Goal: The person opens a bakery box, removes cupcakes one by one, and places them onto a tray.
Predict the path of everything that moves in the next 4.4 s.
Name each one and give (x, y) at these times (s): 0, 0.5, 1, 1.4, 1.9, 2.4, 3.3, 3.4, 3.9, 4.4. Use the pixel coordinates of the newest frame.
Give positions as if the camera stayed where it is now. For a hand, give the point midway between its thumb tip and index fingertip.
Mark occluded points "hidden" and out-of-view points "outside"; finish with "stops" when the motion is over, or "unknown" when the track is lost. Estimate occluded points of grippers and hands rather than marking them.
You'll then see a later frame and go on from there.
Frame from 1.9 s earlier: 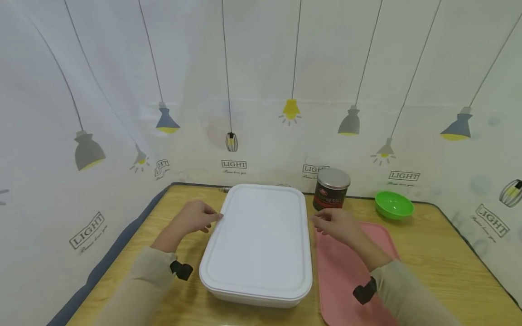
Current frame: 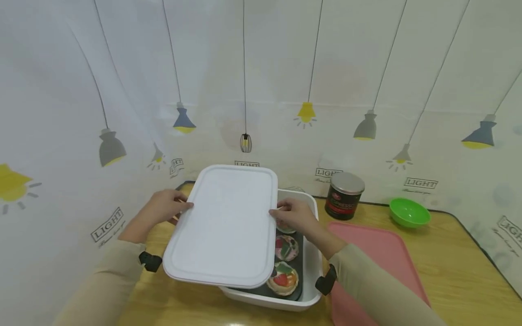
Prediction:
white plastic box lid: (226, 222) (195, 223) (185, 226) (183, 230) (184, 238) (180, 238) stops
left hand: (196, 201) (166, 203) (158, 207) (158, 216) (158, 224) (200, 201) (239, 213) stops
right hand: (273, 208) (243, 210) (232, 211) (228, 214) (234, 210) (262, 206) (287, 218) (285, 220) (284, 220) (286, 214)

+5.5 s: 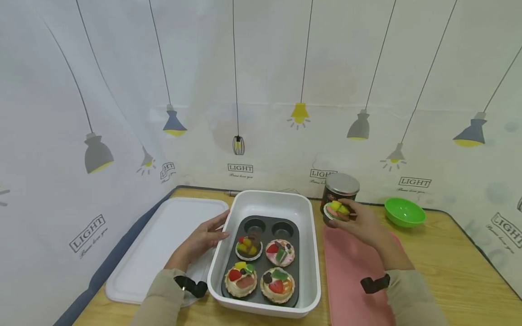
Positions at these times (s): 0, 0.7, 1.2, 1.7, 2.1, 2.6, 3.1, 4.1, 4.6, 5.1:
cupcake with yellow fruit and white cream: (338, 213) (340, 221) (339, 224) stops
right hand: (331, 209) (334, 217) (333, 219) (333, 220) (329, 217) (280, 241) (278, 249) stops

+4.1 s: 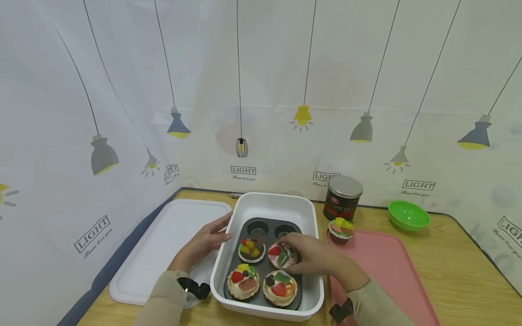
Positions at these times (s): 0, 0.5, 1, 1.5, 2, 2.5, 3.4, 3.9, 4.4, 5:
pink frosted strawberry cupcake: (282, 254) (282, 254) (282, 252) (287, 245) (307, 236) (331, 229) (376, 227) (377, 230) (372, 234) (371, 236)
right hand: (280, 251) (280, 251) (279, 249) (284, 243) (303, 234) (325, 227) (366, 223) (368, 227) (366, 229) (364, 230)

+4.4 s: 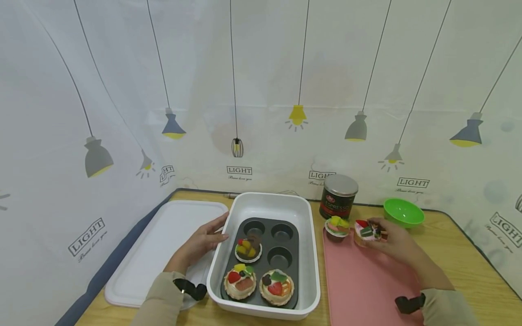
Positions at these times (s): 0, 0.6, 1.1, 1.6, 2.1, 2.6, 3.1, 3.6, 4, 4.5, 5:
chocolate cupcake with orange fruit: (248, 249) (248, 249) (248, 249) (248, 249) (248, 250) (248, 249) (247, 249) (246, 248) (248, 240) (256, 229) (271, 224)
right hand: (361, 227) (360, 228) (350, 219) (257, 238) (248, 248) (248, 248) (248, 248) (247, 247) (247, 239) (253, 229) (266, 226)

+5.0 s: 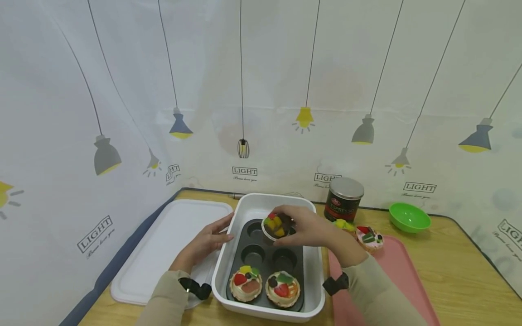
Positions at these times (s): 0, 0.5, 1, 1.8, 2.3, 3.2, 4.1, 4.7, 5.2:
chocolate cupcake with orange fruit: (277, 225) (287, 226) (295, 230) (313, 235) (332, 237) (349, 250) (348, 253) stops
right hand: (272, 227) (283, 226) (290, 230) (308, 234) (326, 236) (341, 244) (341, 248) (309, 246) (248, 274)

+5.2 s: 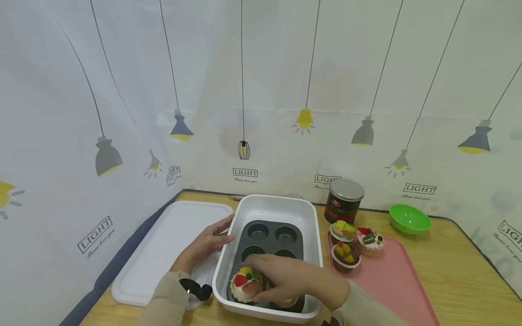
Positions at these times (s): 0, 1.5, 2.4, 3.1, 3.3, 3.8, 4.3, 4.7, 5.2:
cream cupcake with strawberry and pineapple: (246, 284) (246, 283) (253, 274) (274, 259) (287, 254) (329, 247) (375, 245) (380, 258) (379, 261)
right hand: (249, 275) (246, 276) (252, 268) (273, 256) (286, 250) (325, 242) (366, 241) (372, 252) (370, 255)

